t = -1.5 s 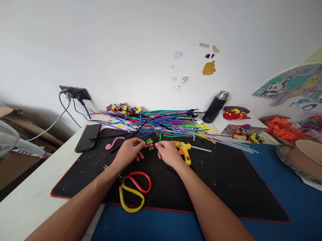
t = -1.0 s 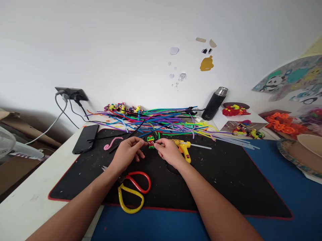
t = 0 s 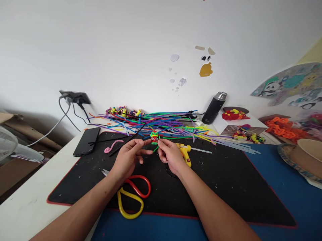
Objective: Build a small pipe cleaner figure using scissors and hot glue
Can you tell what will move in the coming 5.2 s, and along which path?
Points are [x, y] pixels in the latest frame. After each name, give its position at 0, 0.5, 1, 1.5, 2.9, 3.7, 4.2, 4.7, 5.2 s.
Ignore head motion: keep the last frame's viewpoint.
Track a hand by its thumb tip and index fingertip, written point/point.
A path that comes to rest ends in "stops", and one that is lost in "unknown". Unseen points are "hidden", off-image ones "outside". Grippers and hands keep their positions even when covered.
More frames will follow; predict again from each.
small green and red pipe cleaner figure: [154, 139] [155, 138] [155, 137] [152, 139] [149, 140] stops
right hand: [157, 140]/[155, 142] [157, 139]/[157, 144] [157, 139]/[161, 147] [154, 142]/[159, 148] [150, 144]/[154, 149] stops

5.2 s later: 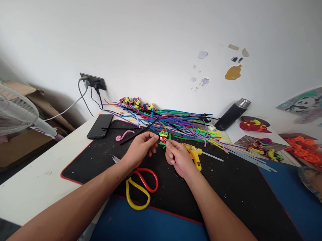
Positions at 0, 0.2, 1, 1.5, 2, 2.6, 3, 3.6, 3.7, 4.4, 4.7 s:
left hand: [162, 136]/[157, 143] [162, 136]/[157, 142] [162, 136]/[157, 142] [163, 137]/[158, 142] [163, 138]/[158, 142] [161, 135]/[157, 138] [166, 153]/[163, 125] [162, 148]/[163, 133] [161, 147]/[162, 133] [162, 150]/[164, 134] [161, 147]/[162, 132]

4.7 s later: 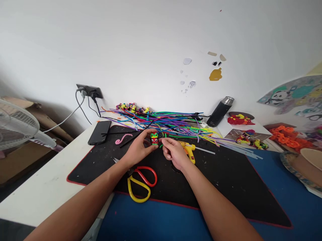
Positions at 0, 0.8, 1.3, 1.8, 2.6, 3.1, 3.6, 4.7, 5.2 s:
small green and red pipe cleaner figure: [154, 139] [151, 136] [143, 129] [150, 135] [154, 138] stops
left hand: [157, 145]/[157, 132] [154, 142]/[153, 131] [148, 134]/[142, 123] [154, 140]/[152, 128] [155, 143]/[156, 130] stops
right hand: [162, 140]/[161, 142] [168, 137]/[166, 139] [183, 127]/[182, 136] [156, 144]/[155, 146] [158, 142]/[157, 147] [157, 143]/[155, 146] [157, 143]/[155, 146] [159, 141]/[159, 147] [159, 141]/[159, 148]

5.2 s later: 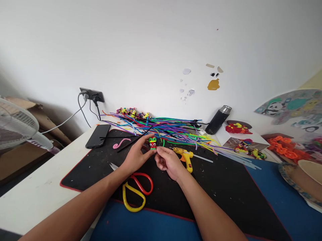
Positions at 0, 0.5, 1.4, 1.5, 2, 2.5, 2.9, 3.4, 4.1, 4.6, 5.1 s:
left hand: [154, 149]/[155, 135] [155, 149]/[155, 135] [155, 149]/[156, 134] [156, 150]/[156, 134] [150, 141]/[153, 132] [154, 146]/[156, 137] [152, 143]/[155, 139] [152, 143]/[153, 141] [156, 151]/[155, 132] [157, 151]/[156, 135] [154, 147]/[151, 132]

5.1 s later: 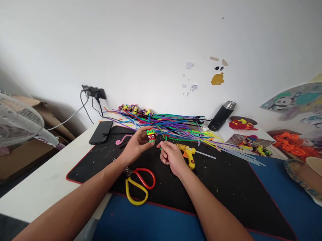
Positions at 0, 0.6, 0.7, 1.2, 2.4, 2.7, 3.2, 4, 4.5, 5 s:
small green and red pipe cleaner figure: [151, 136] [152, 143] stops
left hand: [156, 142]/[153, 128] [151, 149]/[155, 138] [152, 149]/[154, 138] [152, 148]/[153, 138] [153, 144]/[150, 131] [152, 150]/[152, 138] [149, 146]/[154, 137] [151, 140]/[151, 131] [147, 135]/[147, 130] [147, 135]/[147, 130]
right hand: [161, 140]/[159, 147] [168, 136]/[165, 143] [167, 136]/[164, 143] [165, 137]/[163, 144] [164, 138]/[162, 145] [162, 140]/[160, 147] [162, 141]/[160, 147] [161, 142]/[159, 148] stops

